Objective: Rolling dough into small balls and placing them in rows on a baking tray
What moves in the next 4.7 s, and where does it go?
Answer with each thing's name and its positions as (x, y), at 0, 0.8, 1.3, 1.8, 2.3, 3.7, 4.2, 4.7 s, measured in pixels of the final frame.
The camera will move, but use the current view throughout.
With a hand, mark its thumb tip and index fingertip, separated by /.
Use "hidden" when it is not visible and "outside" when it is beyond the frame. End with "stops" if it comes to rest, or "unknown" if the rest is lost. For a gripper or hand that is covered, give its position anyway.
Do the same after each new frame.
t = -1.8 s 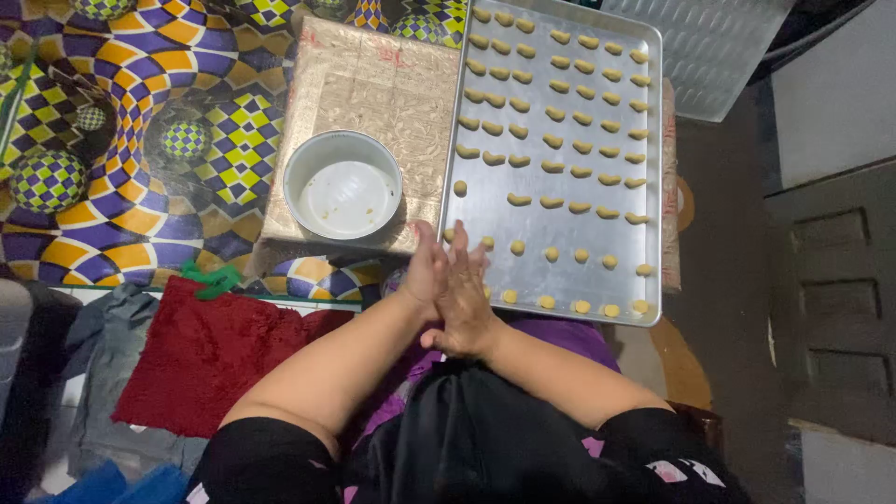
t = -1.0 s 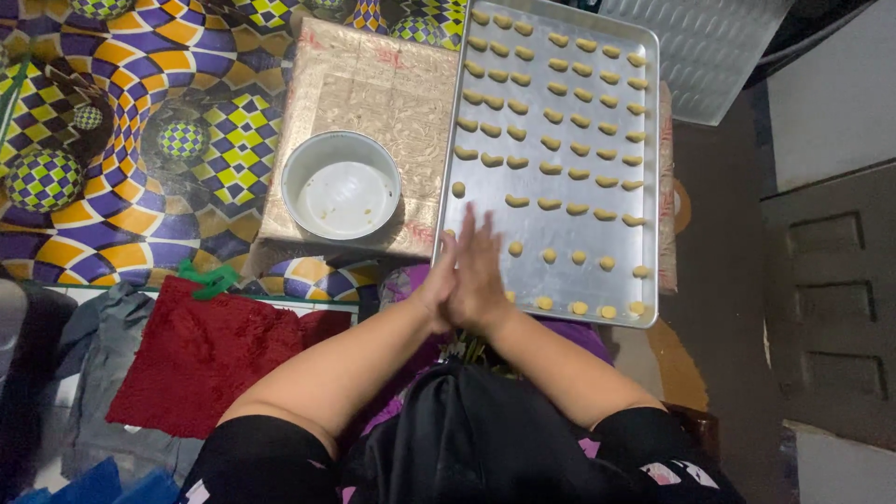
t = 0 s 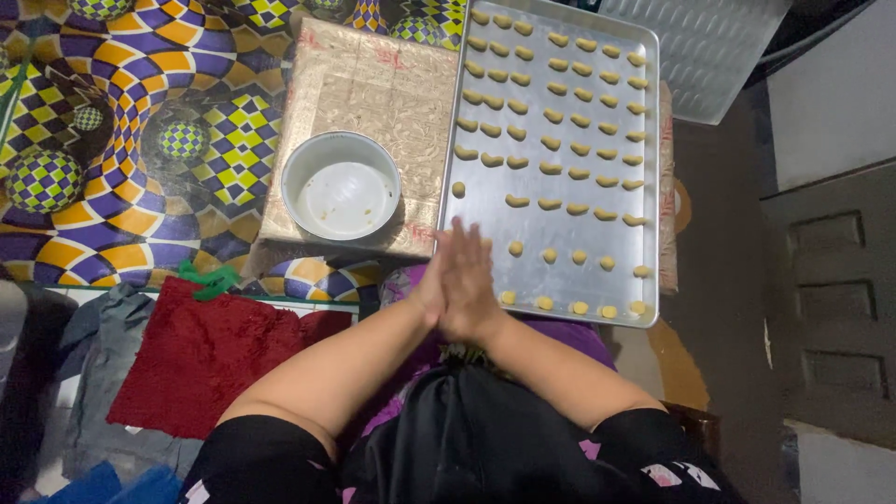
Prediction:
left hand: (422, 230)/(469, 235) (407, 217)/(470, 208) (422, 225)/(473, 226) (433, 233)/(489, 247) (436, 222)/(488, 232) (429, 226)/(478, 229) (432, 227)/(491, 237) (426, 223)/(481, 220)
right hand: (414, 328)/(444, 236) (444, 293)/(471, 212) (453, 275)/(481, 203) (450, 265)/(494, 201) (440, 272)/(474, 214) (454, 281)/(487, 203) (440, 282)/(476, 215) (440, 275)/(461, 222)

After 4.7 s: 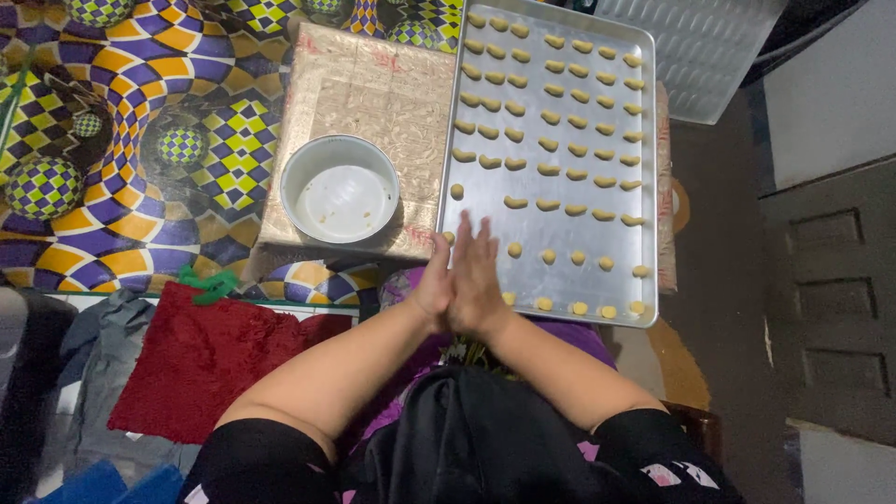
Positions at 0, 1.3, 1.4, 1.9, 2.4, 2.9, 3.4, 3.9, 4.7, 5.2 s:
left hand: (424, 225)/(479, 221) (416, 228)/(472, 227) (422, 231)/(484, 247) (422, 225)/(491, 237) (420, 221)/(470, 220) (419, 220)/(474, 225) (414, 221)/(466, 233) (412, 232)/(464, 219) (415, 232)/(462, 222) (421, 216)/(470, 206)
right hand: (439, 277)/(459, 224) (458, 277)/(486, 209) (453, 269)/(474, 211) (435, 284)/(472, 214) (425, 303)/(455, 229) (415, 319)/(434, 235) (419, 337)/(430, 252) (438, 318)/(460, 224) (428, 327)/(455, 242) (451, 286)/(481, 215)

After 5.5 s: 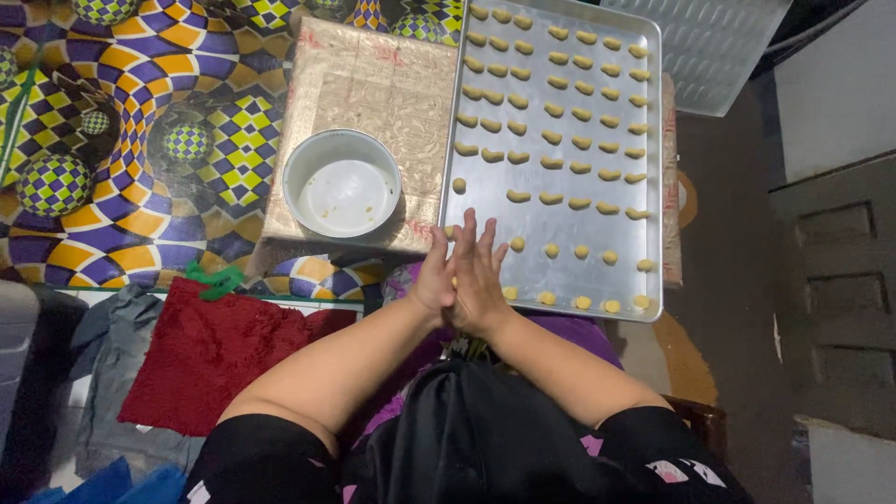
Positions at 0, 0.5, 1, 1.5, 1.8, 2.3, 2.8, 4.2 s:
small yellow dough piece: (455, 281) (456, 264) (476, 227) (491, 199) (484, 193) (482, 193) hidden (491, 201)
left hand: (429, 221)/(477, 220) (401, 211)/(469, 210) (466, 223)/(459, 220) (452, 220)/(454, 234) (449, 221)/(452, 235) (446, 221)/(451, 233) (423, 213)/(435, 222) (428, 229)/(481, 243)
right hand: (442, 307)/(470, 219) (449, 285)/(458, 254) (456, 280)/(448, 276) (493, 207)/(495, 198) (489, 198)/(489, 191) (483, 203)/(487, 188) (450, 203)/(454, 187) (414, 257)/(467, 213)

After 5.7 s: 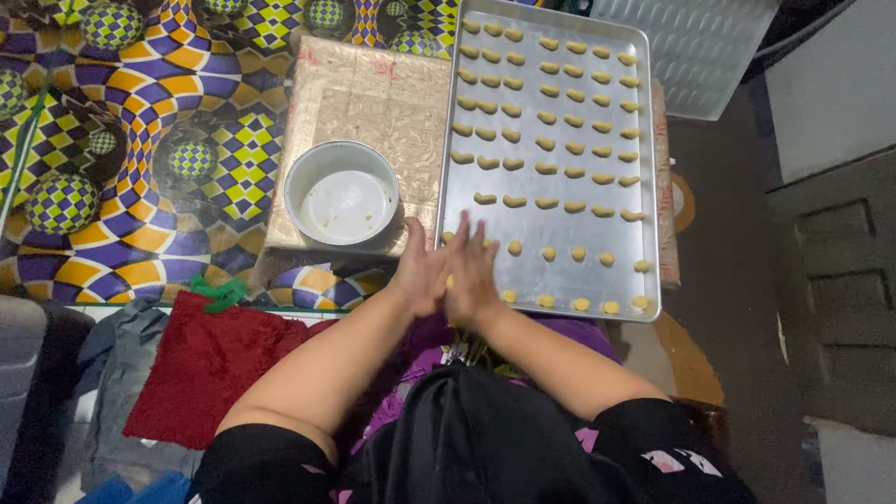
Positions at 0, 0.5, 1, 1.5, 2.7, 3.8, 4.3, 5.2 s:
left hand: (395, 214)/(464, 214) (406, 214)/(473, 218) (410, 223)/(475, 228) (427, 231)/(464, 231) (400, 213)/(471, 213) (426, 225)/(484, 236) (424, 213)/(464, 209) (421, 228)/(471, 238)
right hand: (421, 289)/(464, 218) (442, 260)/(479, 203) (449, 255)/(492, 195) (446, 274)/(498, 195) (429, 286)/(468, 210) (437, 268)/(474, 199) (410, 293)/(450, 215) (421, 267)/(458, 212)

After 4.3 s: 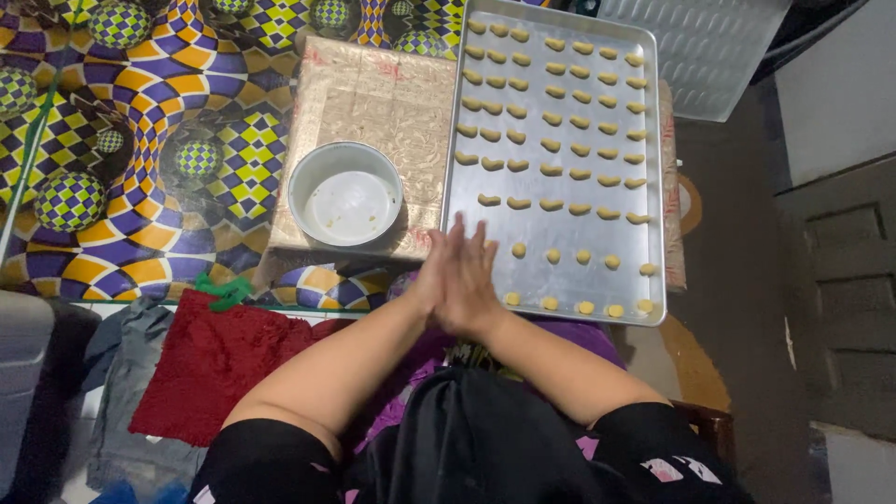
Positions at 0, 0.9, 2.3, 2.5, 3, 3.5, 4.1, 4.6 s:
left hand: (424, 215)/(464, 211) (421, 230)/(472, 240) (432, 204)/(483, 208) (401, 217)/(456, 228) (401, 216)/(468, 214) (401, 221)/(466, 219) (420, 231)/(480, 237) (426, 236)/(485, 255)
right hand: (411, 295)/(450, 218) (422, 269)/(458, 215) (419, 299)/(466, 210) (419, 317)/(451, 238) (431, 298)/(461, 224) (437, 272)/(468, 218) (446, 271)/(486, 203) (440, 260)/(489, 204)

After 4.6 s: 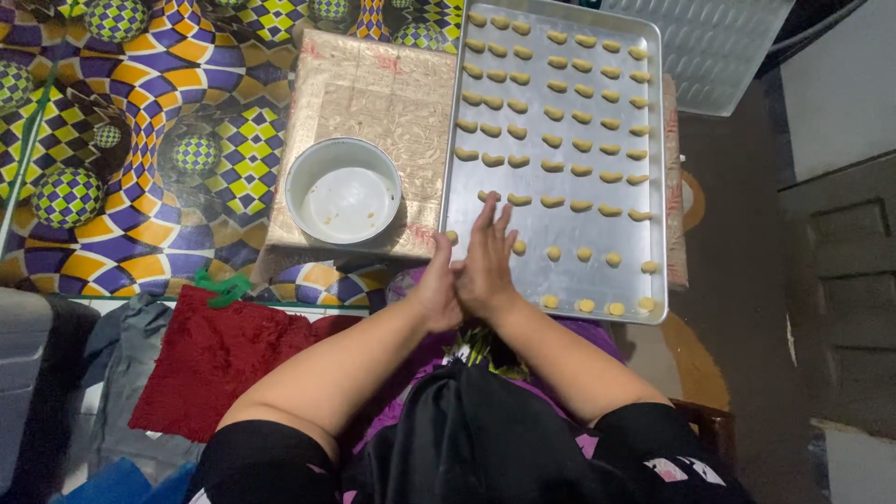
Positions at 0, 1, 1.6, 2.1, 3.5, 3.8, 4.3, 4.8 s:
left hand: (428, 232)/(488, 252) (427, 235)/(488, 254) (424, 222)/(481, 235) (429, 222)/(480, 238) (431, 219)/(480, 230) (419, 215)/(474, 224) (424, 222)/(476, 227) (416, 227)/(471, 225)
right hand: (442, 258)/(493, 202) (437, 264)/(483, 207) (413, 329)/(443, 241) (414, 338)/(442, 245) (428, 308)/(455, 227) (453, 279)/(481, 208) (455, 266)/(483, 203) (458, 264)/(489, 200)

